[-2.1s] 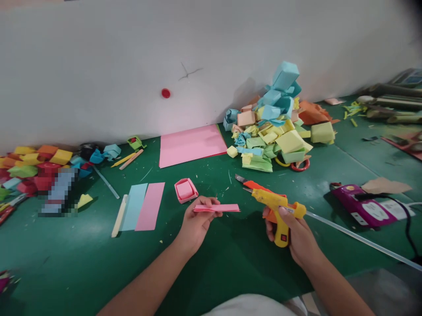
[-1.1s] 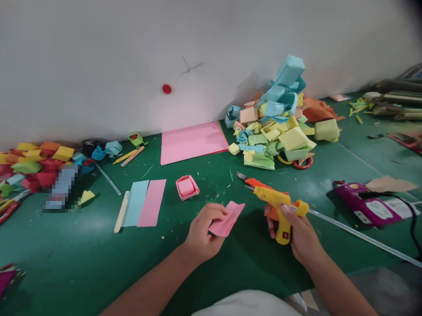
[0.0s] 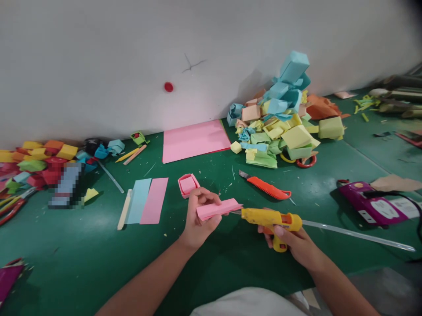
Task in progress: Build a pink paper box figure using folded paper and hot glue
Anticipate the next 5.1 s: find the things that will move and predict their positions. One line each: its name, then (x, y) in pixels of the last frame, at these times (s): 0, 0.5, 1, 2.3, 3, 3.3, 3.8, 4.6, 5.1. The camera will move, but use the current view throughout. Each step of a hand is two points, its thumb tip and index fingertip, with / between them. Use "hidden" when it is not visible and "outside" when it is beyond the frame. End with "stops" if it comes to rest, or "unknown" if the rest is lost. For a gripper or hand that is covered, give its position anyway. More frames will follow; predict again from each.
folded pink paper strip: (218, 209) (218, 208) (218, 207) (219, 212) (220, 211) (220, 210) (224, 207) (237, 219) (238, 219)
yellow hot glue gun: (273, 220) (273, 218) (273, 215) (268, 219) (268, 219) (268, 217) (279, 215) (281, 195) (260, 193)
left hand: (221, 216)/(210, 195) (225, 222)/(209, 195) (227, 221)/(209, 193) (224, 227)/(211, 192) (224, 228)/(211, 192) (225, 226)/(211, 192) (237, 226)/(225, 208) (238, 250)/(237, 229) (244, 267)/(238, 237)
right hand: (273, 226)/(258, 216) (272, 223)/(261, 226) (272, 219)/(261, 225) (265, 224)/(262, 237) (266, 223)/(271, 239) (267, 221)/(269, 238) (278, 218)/(266, 223) (275, 202)/(263, 197) (241, 199)/(246, 193)

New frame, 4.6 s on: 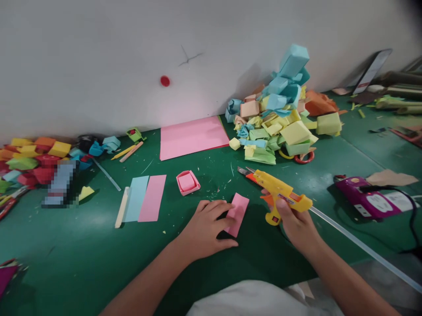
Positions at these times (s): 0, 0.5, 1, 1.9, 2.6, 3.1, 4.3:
folded pink paper strip: (236, 215) (236, 215) (237, 215) (237, 213) (242, 231) stops
yellow hot glue gun: (280, 190) (259, 188) (249, 190) (278, 194) (274, 209) (278, 204) (282, 208)
left hand: (237, 245)/(236, 225) (243, 261)/(236, 233) (241, 256)/(238, 229) (240, 253)/(240, 231) (238, 236)/(239, 238) (227, 223)/(229, 228) (213, 212)/(213, 218)
right hand: (273, 198)/(261, 193) (240, 194)/(244, 189) (233, 199)/(241, 197) (261, 199)/(263, 194) (271, 223)/(273, 215) (274, 218)/(275, 211) (279, 222)/(279, 216)

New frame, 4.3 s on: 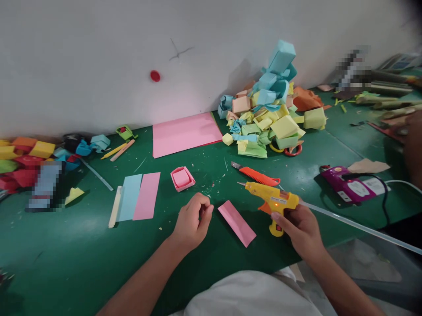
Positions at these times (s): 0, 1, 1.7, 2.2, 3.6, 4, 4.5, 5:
yellow hot glue gun: (273, 198) (278, 224) (284, 219) (269, 232) (265, 229) (273, 232) (283, 234) (261, 226)
left hand: (209, 206)/(208, 212) (215, 206)/(217, 206) (217, 215)/(226, 211) (224, 217)/(224, 216) (222, 215)/(221, 219) stops
right hand: (270, 212)/(271, 206) (270, 231)/(268, 215) (271, 227)/(268, 227) (259, 235)/(264, 242) (260, 232)/(262, 240) (264, 235)/(266, 242) (275, 241)/(279, 236) (254, 229)/(256, 234)

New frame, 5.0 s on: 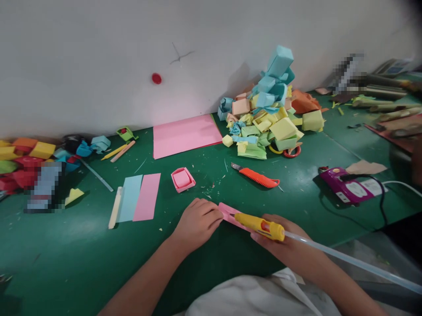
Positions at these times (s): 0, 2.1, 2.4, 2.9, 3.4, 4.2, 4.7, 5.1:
folded pink paper strip: (233, 217) (236, 217) (233, 210) (234, 211) (231, 212) (231, 209) stops
yellow hot glue gun: (261, 226) (289, 234) (296, 228) (308, 200) stops
left hand: (222, 216)/(222, 219) (220, 214)/(220, 218) (217, 212)/(219, 215) (219, 215)/(219, 218) (218, 213)/(219, 219) (218, 205)/(219, 209) (226, 220)/(234, 214) (225, 222)/(234, 212)
right hand: (254, 230)/(256, 235) (279, 238)/(291, 248) (285, 229)/(294, 238) (314, 210)/(312, 207) (261, 222)/(244, 216) (247, 207)/(234, 208) (245, 207)/(234, 207) (245, 214)/(233, 208)

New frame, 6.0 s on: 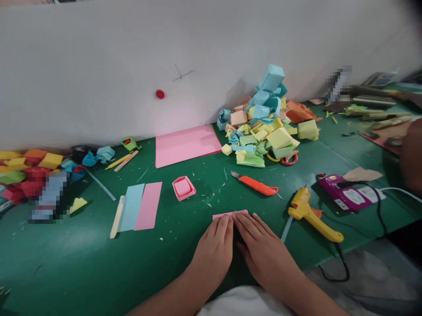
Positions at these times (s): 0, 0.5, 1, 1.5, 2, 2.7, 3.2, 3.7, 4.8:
folded pink paper strip: (230, 214) (230, 215) (230, 214) (230, 214) (230, 214) (231, 215) (230, 216) (232, 215) (235, 206)
yellow hot glue gun: (306, 211) (306, 211) (306, 211) (306, 211) (306, 211) (306, 211) (303, 208) (299, 210) (243, 219)
left hand: (224, 235)/(232, 220) (223, 236)/(233, 221) (224, 236)/(233, 221) (223, 235)/(234, 220) (225, 236)/(234, 220) (224, 232)/(233, 220) (214, 219)/(211, 220) (220, 224)/(215, 226) (221, 229)/(231, 228)
right hand: (244, 241)/(230, 220) (241, 241)/(228, 221) (242, 239)/(229, 222) (238, 237)/(228, 221) (238, 238)/(227, 223) (251, 220)/(246, 218) (308, 227)/(313, 215) (307, 223)/(304, 212) (253, 232)/(245, 211)

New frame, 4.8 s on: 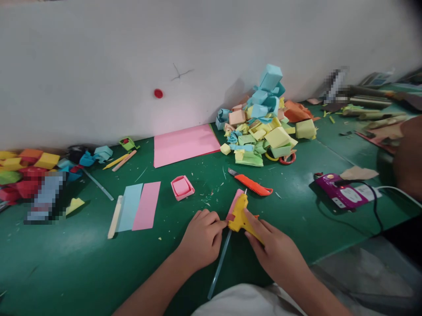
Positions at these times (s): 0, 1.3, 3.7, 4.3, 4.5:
yellow hot glue gun: (241, 218) (238, 208) (237, 202) (254, 210) (253, 212)
left hand: (219, 228)/(230, 227) (220, 227)/(233, 217) unknown
right hand: (252, 231)/(243, 210) (251, 220)/(243, 213) (252, 221)/(247, 212) (260, 224)/(262, 210) (259, 226)/(263, 213)

